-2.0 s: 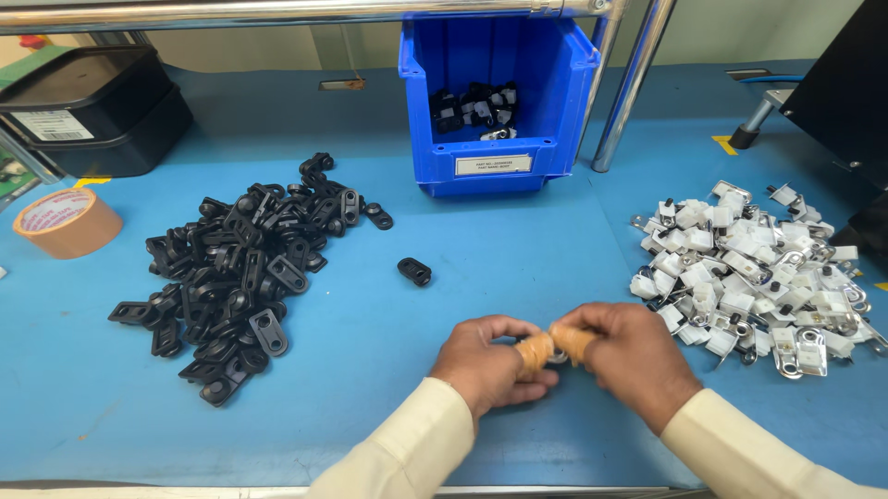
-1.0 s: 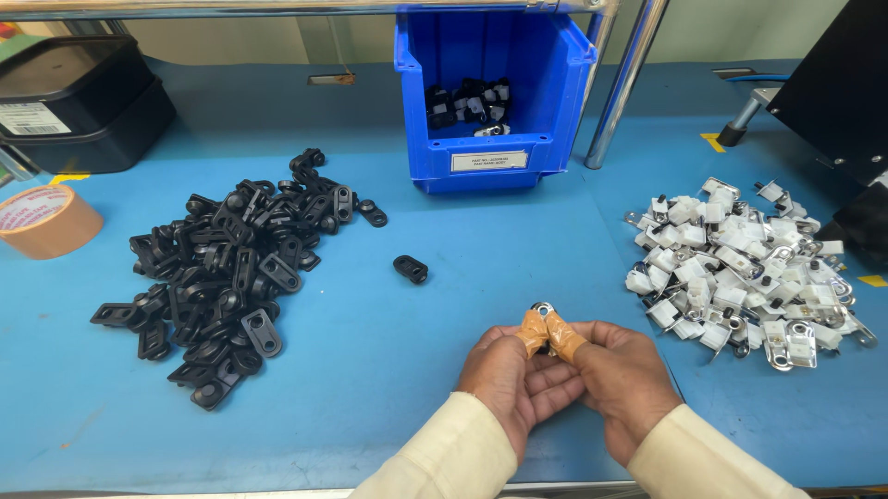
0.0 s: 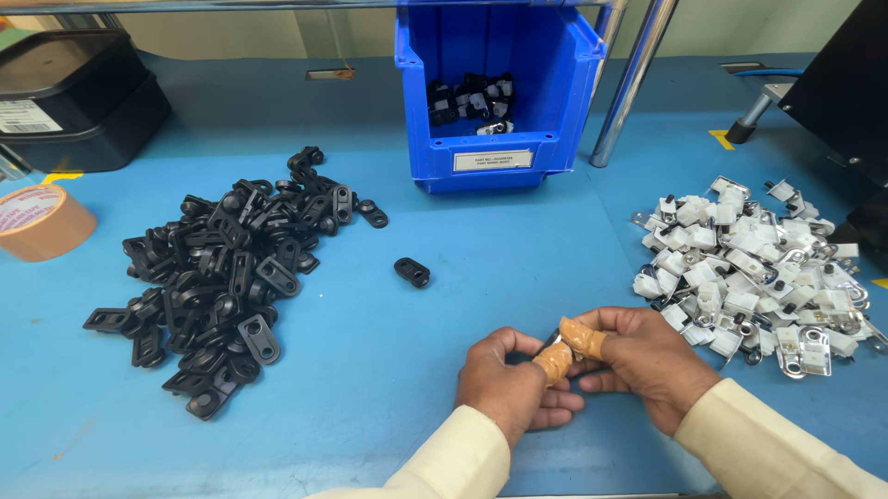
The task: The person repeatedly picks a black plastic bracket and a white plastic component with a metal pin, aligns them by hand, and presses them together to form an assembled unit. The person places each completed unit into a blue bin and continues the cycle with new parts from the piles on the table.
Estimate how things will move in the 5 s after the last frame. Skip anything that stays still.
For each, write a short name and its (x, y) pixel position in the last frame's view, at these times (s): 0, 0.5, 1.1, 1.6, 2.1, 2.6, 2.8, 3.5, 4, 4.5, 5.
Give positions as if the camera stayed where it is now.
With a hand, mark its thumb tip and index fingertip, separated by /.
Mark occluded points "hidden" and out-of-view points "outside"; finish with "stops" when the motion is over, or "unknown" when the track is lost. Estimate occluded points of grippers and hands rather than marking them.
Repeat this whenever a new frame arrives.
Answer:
black bracket and white component assembly: (555, 345) (561, 346) (559, 335) (551, 326) (542, 322) (553, 323) (545, 324) (538, 315) (515, 210) hidden hidden
black plastic bracket: (412, 272) (412, 272) (412, 272) (412, 272) (412, 272) (412, 272) (412, 272) (412, 272) (412, 272) (418, 266) (467, 293)
left hand: (552, 357)/(544, 355) (566, 358)/(555, 345) (560, 347)/(550, 336) (551, 338)/(540, 335) (545, 331)/(537, 331) (524, 341)/(533, 328) (549, 345)/(528, 313) (519, 344)/(525, 314) (464, 311)/(452, 291) (414, 269)/(402, 246) (444, 289)/(447, 275)
right hand: (576, 329)/(569, 340) (578, 331)/(573, 337) (582, 319)/(575, 330) (581, 308)/(571, 327) (583, 321)/(562, 325) (570, 323)/(552, 303) (566, 311)/(554, 305) (562, 314)/(549, 307) (544, 204)/(533, 190) (691, 318)/(694, 286) (664, 280)/(681, 250)

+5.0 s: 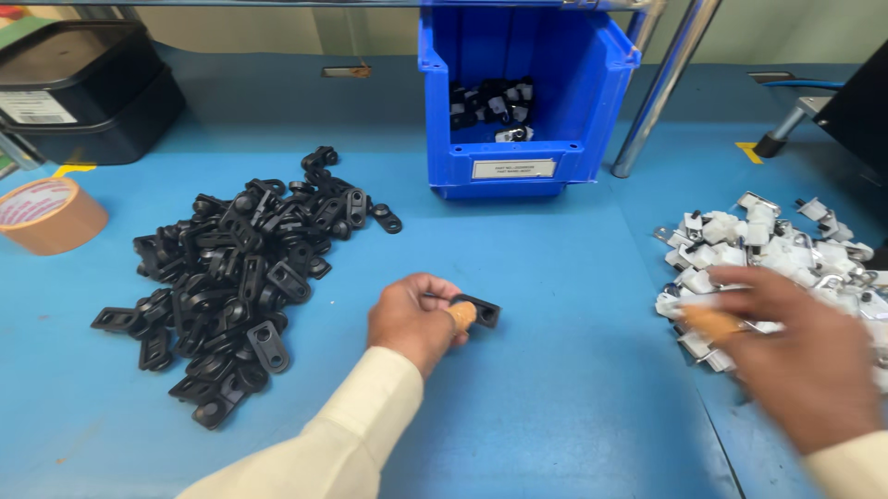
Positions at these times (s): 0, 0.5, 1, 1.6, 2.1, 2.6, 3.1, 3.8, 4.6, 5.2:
black plastic bracket: (477, 310) (485, 334) (535, 337) (553, 368) (550, 362) (556, 357) (548, 353) (548, 336) (562, 345) (557, 340)
white plastic component with metal pin: (698, 302) (584, 337) (580, 326) (563, 332) (561, 339) (566, 329) (552, 337) (556, 326) (569, 322) (560, 331)
left hand: (456, 314)/(459, 299) (480, 348)/(463, 338) (529, 328)/(501, 316) (538, 346)/(518, 353) (531, 340)/(527, 356) (532, 338)/(524, 352) (525, 338)/(530, 349) (539, 364)/(538, 355) (546, 338)/(556, 348) (574, 349)/(556, 328)
right hand: (696, 317)/(715, 285) (570, 351)/(587, 314) (587, 345)/(586, 309) (568, 348)/(575, 313) (575, 364)/(570, 322) (569, 342)/(573, 308) (566, 355)/(554, 319) (575, 339)/(551, 306) (585, 336)/(564, 304) (568, 318)/(568, 313)

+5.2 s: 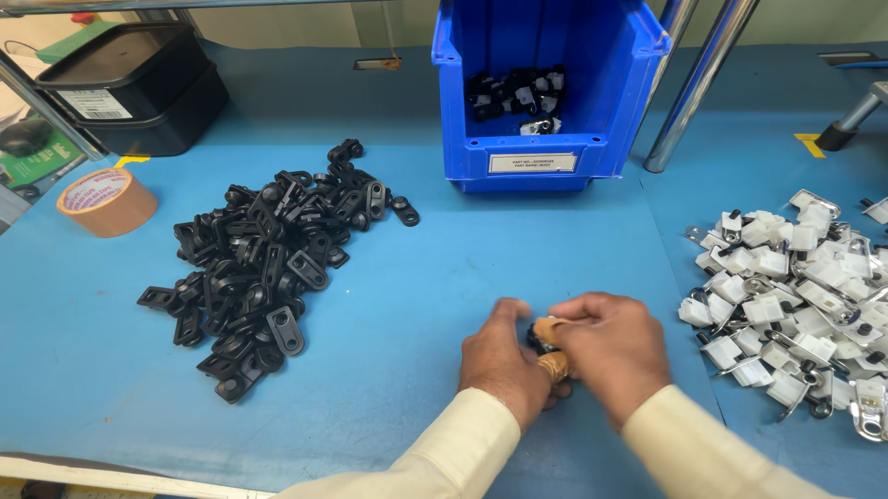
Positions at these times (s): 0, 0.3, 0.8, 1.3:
left hand: (554, 358)/(539, 335) (538, 365)/(526, 320) (540, 367)/(533, 329) (533, 369)/(527, 327)
right hand: (554, 324)/(556, 319) (563, 309)/(559, 341) (579, 350)/(557, 342) (565, 376)/(555, 364)

